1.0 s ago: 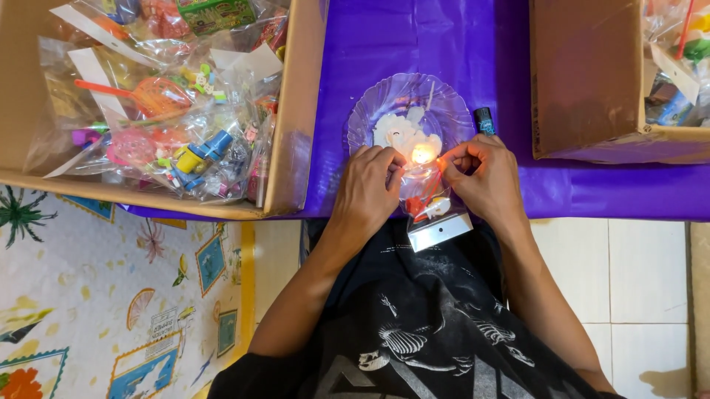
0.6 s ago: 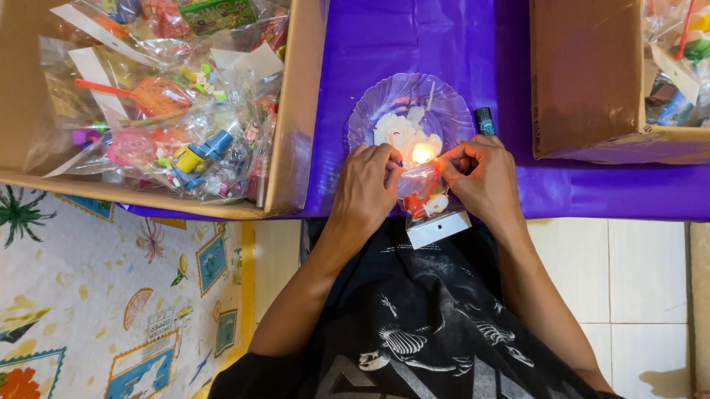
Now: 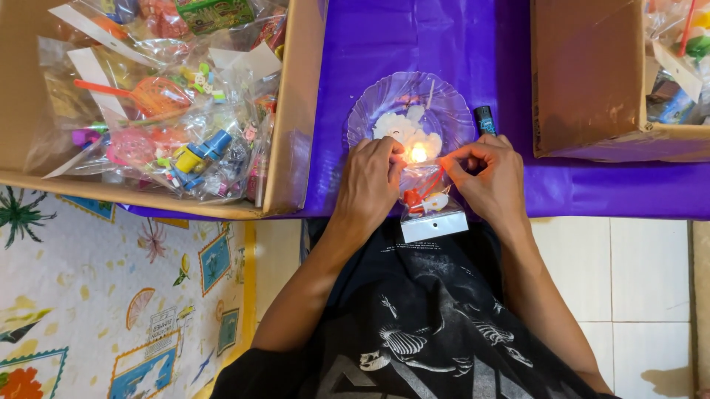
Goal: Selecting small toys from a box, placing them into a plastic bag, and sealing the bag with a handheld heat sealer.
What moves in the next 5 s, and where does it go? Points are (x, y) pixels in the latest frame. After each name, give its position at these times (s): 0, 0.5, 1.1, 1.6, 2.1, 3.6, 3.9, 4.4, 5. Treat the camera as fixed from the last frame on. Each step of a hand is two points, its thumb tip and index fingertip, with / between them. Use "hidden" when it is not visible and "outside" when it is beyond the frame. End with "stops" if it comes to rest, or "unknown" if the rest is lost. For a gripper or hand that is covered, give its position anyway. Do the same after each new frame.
small clear toy bag with white header card: (427, 199) (423, 199) (420, 198) (419, 199) (419, 210) (418, 215) (419, 215) (418, 214) (410, 203)
left hand: (403, 165)/(399, 156) (399, 165)/(394, 149) (395, 165)/(390, 149) (393, 167)/(388, 151) (404, 183)/(399, 171) (415, 189)/(417, 171) (416, 188)/(417, 157) (416, 185)/(418, 153) (396, 171)/(399, 167)
right hand: (448, 162)/(449, 163) (445, 160)/(444, 160) (439, 161)/(440, 157) (436, 161)/(438, 157) (437, 174)/(438, 171) (427, 185)/(428, 182) (425, 186)/(428, 184) (428, 184)/(430, 181) (443, 173)/(443, 174)

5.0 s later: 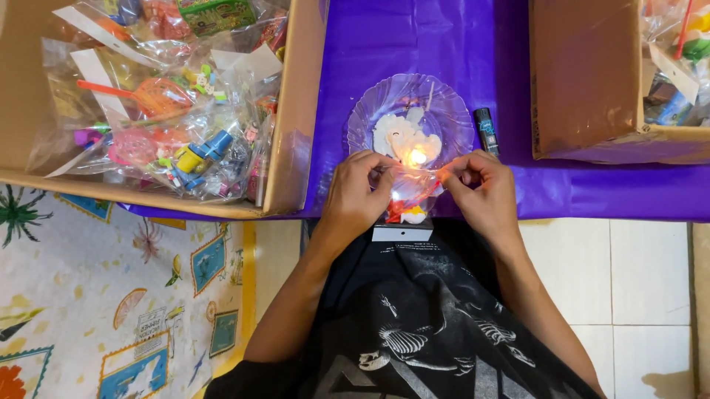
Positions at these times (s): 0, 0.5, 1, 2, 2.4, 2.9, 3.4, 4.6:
small clear toy bag with white header card: (409, 204) (412, 201) (415, 200) (429, 200) (426, 197) (421, 195) (417, 201) (412, 212)
left hand: (395, 172)/(399, 168) (382, 162)/(383, 166) (386, 164)/(377, 143) (405, 166)/(397, 144) (399, 165)/(392, 144) (392, 164)/(390, 162) (382, 168)/(381, 168) (418, 185)/(419, 181)
right hand: (443, 175)/(443, 175) (441, 169)/(441, 168) (446, 169)/(447, 169) (460, 170)/(467, 170) (455, 167)/(460, 166) (446, 165)/(452, 163) (440, 167)/(444, 165) (433, 183)/(439, 182)

